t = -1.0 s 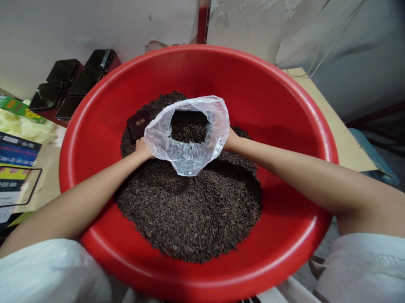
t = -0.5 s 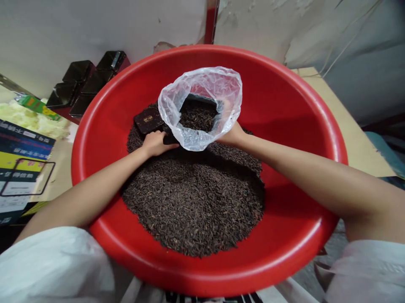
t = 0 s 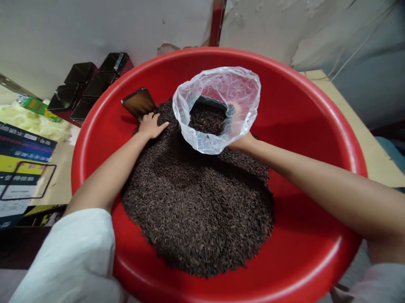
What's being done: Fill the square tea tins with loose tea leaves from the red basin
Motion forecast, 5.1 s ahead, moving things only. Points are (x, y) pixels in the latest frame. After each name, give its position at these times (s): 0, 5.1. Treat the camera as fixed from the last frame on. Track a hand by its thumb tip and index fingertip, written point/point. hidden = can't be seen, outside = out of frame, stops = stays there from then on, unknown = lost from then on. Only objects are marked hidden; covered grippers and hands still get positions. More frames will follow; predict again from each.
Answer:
red square tea tin: (208, 125) (199, 142)
clear plastic liner bag: (216, 109) (204, 125)
left hand: (166, 123)/(158, 115) (221, 124)/(219, 109)
right hand: (207, 141)/(219, 107) (214, 145)/(206, 112)

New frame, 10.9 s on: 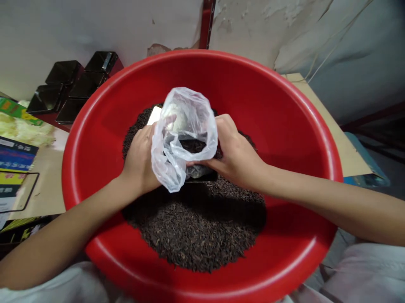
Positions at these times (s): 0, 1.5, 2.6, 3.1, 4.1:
red square tea tin: (196, 162) (190, 155) (191, 156) (194, 135) (193, 142)
clear plastic liner bag: (184, 137) (189, 144) (184, 148) (193, 117) (189, 139)
right hand: (197, 154)/(195, 136) (193, 139)/(192, 138) (188, 185)/(176, 142) (204, 146)/(193, 112) (196, 138)/(189, 127)

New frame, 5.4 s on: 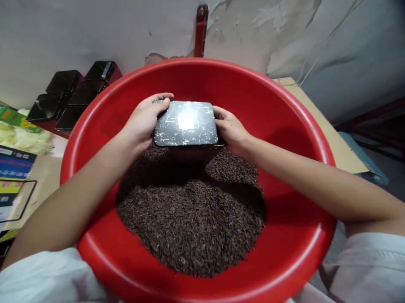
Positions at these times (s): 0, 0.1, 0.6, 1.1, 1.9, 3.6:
red square tea tin: (189, 150) (191, 152) (193, 155) (191, 154) (195, 160) (195, 147)
black tin lid with gold emblem: (186, 123) (188, 124) (195, 132) (192, 129) (196, 139) (196, 127)
left hand: (168, 102)/(174, 100) (168, 104)/(174, 102) (180, 114)/(182, 114) (177, 107)/(175, 113) (184, 111)/(178, 128) (192, 153)/(190, 111)
right hand: (203, 120)/(200, 114) (206, 115)/(201, 113) (208, 112)/(198, 106) (202, 113)/(199, 112) (208, 116)/(204, 118) (234, 149)/(241, 145)

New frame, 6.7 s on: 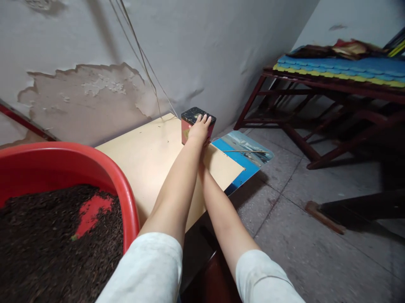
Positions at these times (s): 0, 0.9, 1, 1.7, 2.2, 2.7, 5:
red square tea tin: (195, 131) (195, 132) (195, 132) (192, 140) stops
left hand: (205, 133)/(210, 117) (201, 128)/(211, 119) (200, 129)/(210, 120) (120, 229)/(126, 216) unknown

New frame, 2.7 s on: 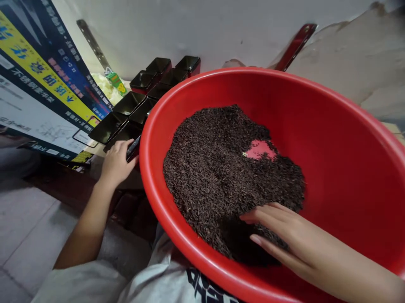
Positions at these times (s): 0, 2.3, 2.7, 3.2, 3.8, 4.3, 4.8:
red square tea tin: (124, 147) (214, 122) (249, 127) (239, 128) (238, 130) (251, 151) (260, 148)
black tin lid with gold emblem: (123, 138) (218, 158) (246, 136) (254, 143) (230, 133) (216, 127) (216, 127)
right hand: (252, 232)/(242, 223) (278, 130)/(268, 123) (271, 133)/(268, 125) (254, 152)/(252, 138) (258, 144)/(256, 136) (278, 143)/(269, 138) (275, 140)/(269, 134)

